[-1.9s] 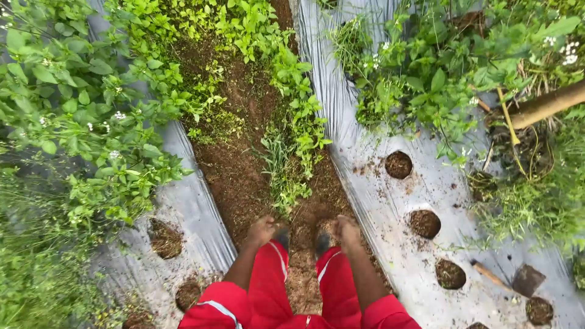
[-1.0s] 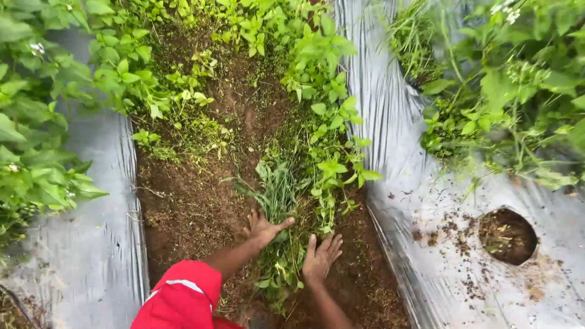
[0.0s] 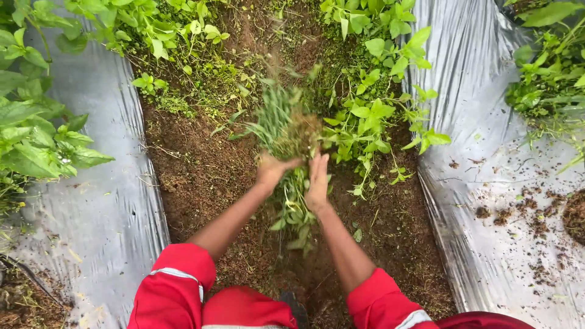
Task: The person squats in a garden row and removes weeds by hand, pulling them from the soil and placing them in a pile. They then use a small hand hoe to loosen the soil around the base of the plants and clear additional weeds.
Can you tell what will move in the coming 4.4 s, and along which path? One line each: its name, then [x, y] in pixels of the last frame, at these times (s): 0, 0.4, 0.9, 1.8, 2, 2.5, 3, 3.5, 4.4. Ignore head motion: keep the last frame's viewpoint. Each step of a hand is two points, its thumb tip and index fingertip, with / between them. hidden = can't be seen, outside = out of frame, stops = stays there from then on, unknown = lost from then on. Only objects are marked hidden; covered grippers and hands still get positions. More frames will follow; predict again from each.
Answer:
pile of grassy weeds: [287, 146] [243, 78] [251, 78] [245, 85] stops
left hand: [304, 159]/[273, 153] [260, 99]/[243, 107] [253, 105]/[225, 88] [304, 115]/[295, 118] [303, 112]/[297, 117] [301, 111]/[296, 116] [309, 114]/[301, 118] [260, 83]/[245, 42] [329, 95]/[305, 75]
right hand: [329, 150]/[318, 145] [267, 104]/[287, 97] [323, 121]/[324, 126] [325, 109]/[319, 116] [319, 98]/[311, 115] [311, 105]/[311, 110] [296, 120]/[295, 125] [314, 99]/[327, 89] [316, 130]/[316, 127]

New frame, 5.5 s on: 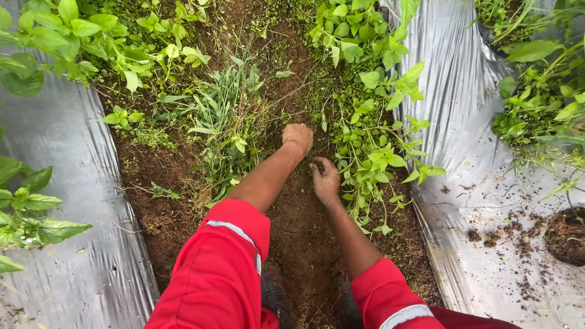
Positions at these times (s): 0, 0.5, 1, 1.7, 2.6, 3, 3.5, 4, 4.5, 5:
left hand: [310, 138]/[298, 142] [299, 165]/[290, 168] [283, 129]/[280, 122] [294, 168]/[288, 171] [319, 158]/[300, 175] [245, 132]/[234, 139] [260, 152]/[234, 155] [247, 136]/[238, 118] [252, 138]/[240, 121] [249, 133]/[236, 130]
right hand: [311, 164]/[313, 159] [316, 162]/[317, 155] [312, 161]/[316, 156] [314, 160]/[318, 155] [307, 158]/[303, 162] [307, 154]/[304, 144] [274, 125]/[290, 115] [277, 118]/[283, 117] [284, 119]/[284, 117] [283, 111]/[285, 107]

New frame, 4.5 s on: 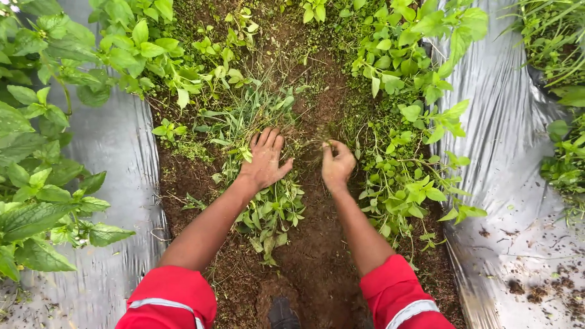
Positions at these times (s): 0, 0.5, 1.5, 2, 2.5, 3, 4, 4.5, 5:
bunch of broad-leaved weeds: [411, 192] [411, 192] [411, 192] [411, 192] [393, 200] [387, 200] [387, 198] stops
left hand: [292, 160]/[281, 143] [288, 156]/[275, 151] [284, 148]/[274, 148] [364, 186]/[346, 186] [400, 207]/[379, 203] [372, 205]/[369, 216] [363, 221]/[355, 214] [360, 223]/[351, 221] [367, 220]/[350, 215]
right hand: [323, 145]/[324, 142] [324, 137]/[326, 133] [279, 180]/[281, 169] [448, 211]/[452, 211] [386, 213]/[388, 216] [389, 211]/[383, 212] [348, 225]/[342, 229] [394, 217]/[390, 210] [432, 216]/[419, 217]

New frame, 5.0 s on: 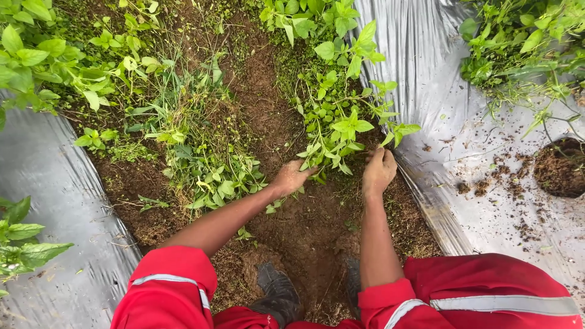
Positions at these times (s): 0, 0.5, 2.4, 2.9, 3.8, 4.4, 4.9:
small hand hoe: hidden hidden outside outside [396, 132] [393, 125] [389, 128]
bunch of broad-leaved weeds: [336, 142] [345, 146] [342, 144] [330, 150] [321, 142] [319, 141] [323, 137]
left hand: [318, 171]/[306, 171] [347, 168]/[340, 166] [361, 129]/[338, 117] [329, 131]/[319, 135] [335, 148]/[325, 151] [338, 142]/[334, 149] [344, 138]/[340, 140]
right hand: [380, 150]/[370, 154] [387, 135]/[384, 134] outside outside/[436, 32] [384, 148]/[382, 167] [377, 141]/[378, 158] [375, 143]/[372, 157]

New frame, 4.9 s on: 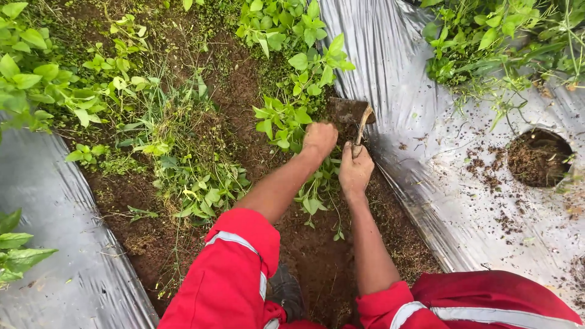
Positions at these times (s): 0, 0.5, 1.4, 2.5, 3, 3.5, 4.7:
small hand hoe: [359, 130] [363, 139] [363, 144] [343, 122] [347, 124] [353, 133] hidden
bunch of broad-leaved weeds: [300, 142] [295, 145] [292, 143] [290, 135] stops
left hand: [324, 143]/[320, 145] [312, 156]/[308, 163] [314, 164]/[307, 168] [308, 143]/[304, 144] [307, 146]/[304, 148] [311, 146]/[301, 150] [312, 146]/[301, 148]
right hand: [348, 144]/[347, 158] [349, 153]/[347, 171] [348, 163]/[349, 177] [332, 139]/[334, 152] [336, 141]/[337, 154] [341, 151]/[342, 165] unknown

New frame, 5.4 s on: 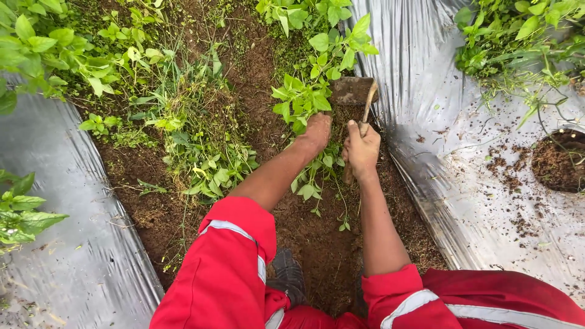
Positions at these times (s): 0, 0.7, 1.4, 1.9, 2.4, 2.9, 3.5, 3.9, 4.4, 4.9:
small hand hoe: [364, 110] [362, 112] [361, 107] [362, 106] [364, 121] [359, 108] [353, 118] [373, 110] [363, 109] [358, 105]
left hand: [326, 131]/[321, 132] [324, 139]/[323, 135] [322, 134]/[321, 131] [324, 138]/[322, 139] [343, 130]/[317, 123] [326, 135]/[321, 141] [325, 143]/[321, 147] [332, 136]/[318, 145] [322, 142]/[319, 145] [322, 142]/[319, 146]
right hand: [353, 123]/[350, 134] [350, 126]/[351, 139] [348, 125]/[348, 140] [349, 124]/[349, 138] [347, 134]/[351, 141] [347, 128]/[348, 142] [341, 144]/[344, 156] [354, 132]/[355, 144] [346, 134]/[348, 145] [346, 129]/[347, 138]

